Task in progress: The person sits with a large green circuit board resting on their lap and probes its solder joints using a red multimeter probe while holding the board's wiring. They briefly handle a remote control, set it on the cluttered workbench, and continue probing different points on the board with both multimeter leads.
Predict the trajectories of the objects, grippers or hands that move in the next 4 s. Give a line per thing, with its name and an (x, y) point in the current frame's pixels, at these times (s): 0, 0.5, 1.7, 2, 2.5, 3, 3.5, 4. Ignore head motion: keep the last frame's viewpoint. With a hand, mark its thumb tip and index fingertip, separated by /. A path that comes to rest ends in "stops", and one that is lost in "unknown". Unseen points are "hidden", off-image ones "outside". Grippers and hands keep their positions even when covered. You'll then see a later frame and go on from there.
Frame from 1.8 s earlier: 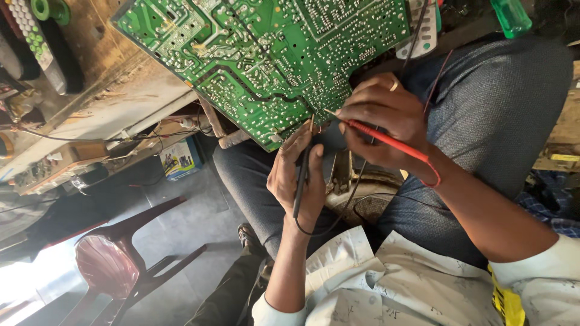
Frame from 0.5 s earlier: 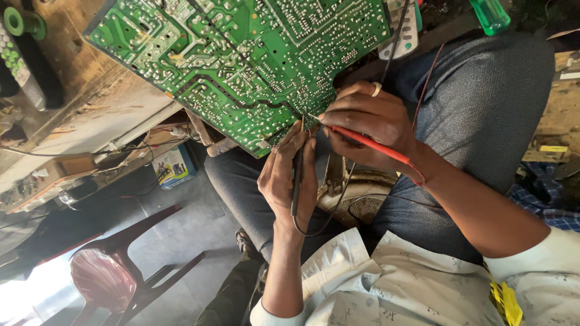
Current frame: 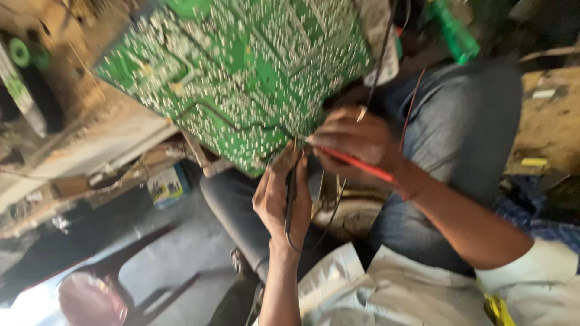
black multimeter probe: (291, 195) (289, 190) (284, 195) (277, 187) (270, 182) (263, 176) (259, 170) (259, 169)
left hand: (299, 161)/(292, 150) (298, 156)/(292, 145) (299, 161)/(287, 150) (297, 160)/(288, 145) (297, 154)/(290, 142) (295, 149)/(292, 143) (290, 143)/(285, 135) (290, 144)/(285, 135)

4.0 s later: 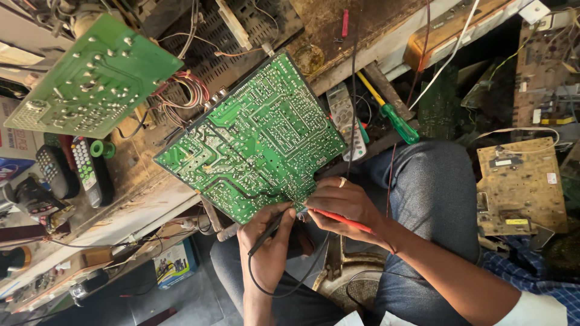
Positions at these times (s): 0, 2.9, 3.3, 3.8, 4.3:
red multimeter probe: (343, 220) (393, 168) (342, 238) (343, 235) (338, 232)
black multimeter probe: (266, 234) (279, 255) (279, 250) stops
left hand: (291, 211)/(287, 205) (294, 232)/(286, 217) (295, 227)/(287, 213) (295, 225)/(288, 212) (290, 223)/(287, 210)
right hand: (309, 215)/(308, 204) (338, 170)/(341, 155) (316, 222)/(314, 214) (313, 219)/(313, 213) (308, 219)/(308, 209)

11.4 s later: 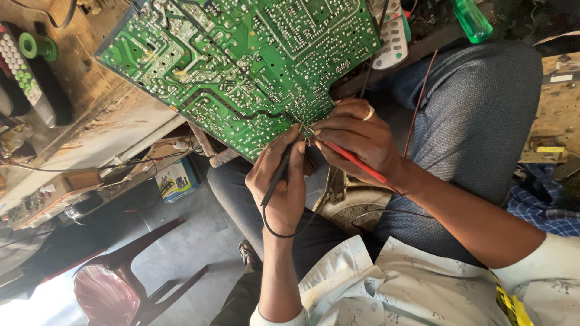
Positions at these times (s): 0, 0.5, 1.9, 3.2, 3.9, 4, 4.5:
black multimeter probe: (277, 173) (275, 172) (275, 170) (268, 168) (268, 165) (268, 166) (273, 172)

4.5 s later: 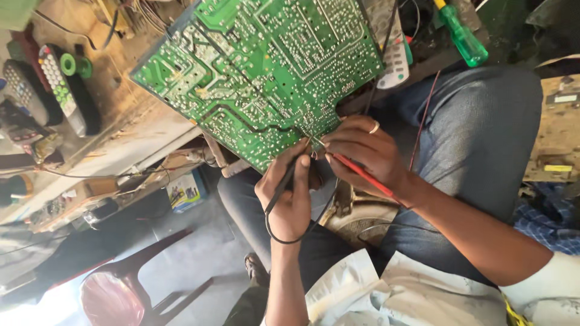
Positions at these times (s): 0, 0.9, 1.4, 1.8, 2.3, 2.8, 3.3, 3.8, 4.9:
black multimeter probe: (282, 184) (281, 182) (282, 182) (283, 184) (282, 184) (272, 183) (276, 178) (274, 174) (272, 168)
left hand: (305, 157)/(302, 144) (302, 154)/(301, 140) (303, 156)/(303, 144) (303, 155)/(302, 142) (303, 156)/(302, 143) (299, 154)/(296, 140) (302, 151)/(295, 136) (301, 148)/(298, 138) (298, 142)/(296, 134)

